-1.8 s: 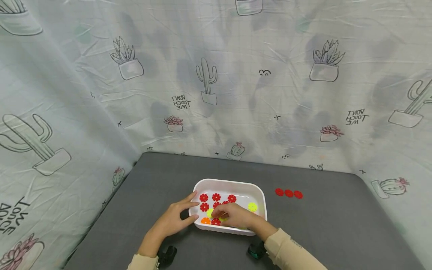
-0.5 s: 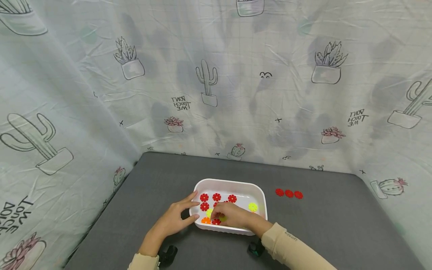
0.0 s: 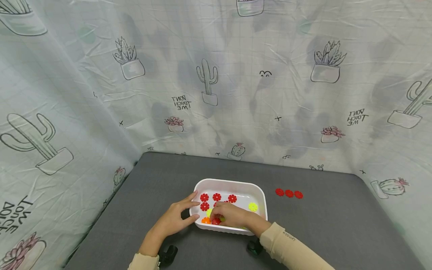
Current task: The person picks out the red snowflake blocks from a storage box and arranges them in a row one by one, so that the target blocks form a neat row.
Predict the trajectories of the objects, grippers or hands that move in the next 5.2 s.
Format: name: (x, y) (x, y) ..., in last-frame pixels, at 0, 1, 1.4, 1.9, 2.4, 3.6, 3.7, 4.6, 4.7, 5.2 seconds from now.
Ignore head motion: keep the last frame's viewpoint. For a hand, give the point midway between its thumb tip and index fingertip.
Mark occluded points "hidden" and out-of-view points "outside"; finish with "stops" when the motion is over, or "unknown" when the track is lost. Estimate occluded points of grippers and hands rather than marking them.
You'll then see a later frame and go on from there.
red snowflake block: (216, 221) (215, 208) (217, 205) (226, 201) (255, 189) (308, 194) stops
right hand: (210, 226) (210, 209) (212, 206) (221, 200) (254, 191) (309, 195) stops

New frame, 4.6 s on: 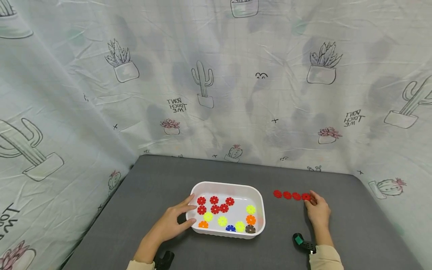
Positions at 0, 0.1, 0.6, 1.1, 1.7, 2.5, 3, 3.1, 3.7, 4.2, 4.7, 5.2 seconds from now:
right hand: (309, 198) (310, 197) (310, 197) (298, 188) (258, 187) (227, 195) (227, 201) (227, 202) (229, 206) (227, 206) (227, 202) (229, 195)

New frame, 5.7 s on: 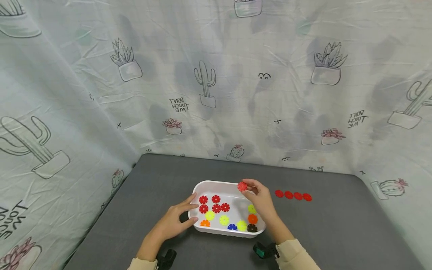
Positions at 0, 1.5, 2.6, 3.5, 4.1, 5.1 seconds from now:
red snowflake block: (242, 187) (318, 194) (317, 199) stops
right hand: (241, 187) (319, 195) (320, 199) (317, 197) (263, 190) (221, 196)

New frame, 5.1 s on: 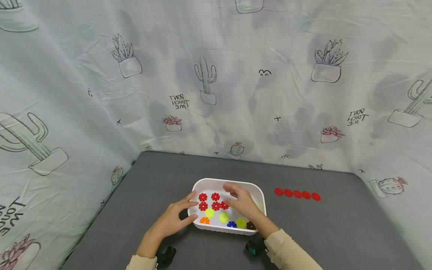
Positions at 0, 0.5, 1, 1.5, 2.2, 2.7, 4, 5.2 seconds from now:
red snowflake block: (225, 205) (224, 206) (224, 205) (225, 204) (226, 203) (227, 201) (225, 199) (273, 190)
right hand: (221, 194) (221, 204) (220, 207) (221, 208) (221, 207) (222, 205) (224, 197) (274, 187)

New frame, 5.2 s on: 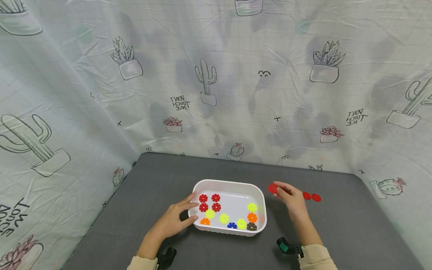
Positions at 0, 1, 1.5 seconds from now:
red snowflake block: (273, 189) (280, 202) (280, 202)
right hand: (275, 187) (283, 200) (285, 200)

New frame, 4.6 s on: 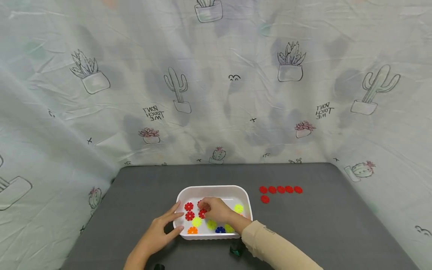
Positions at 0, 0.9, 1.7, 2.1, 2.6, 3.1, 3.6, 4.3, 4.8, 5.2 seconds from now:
red snowflake block: (203, 214) (204, 214) (205, 210) (204, 204) (223, 195) (254, 187) (273, 188) (276, 195) (275, 199) (275, 199)
right hand: (198, 215) (198, 219) (201, 213) (202, 207) (221, 196) (254, 188) (274, 190) (277, 197) stops

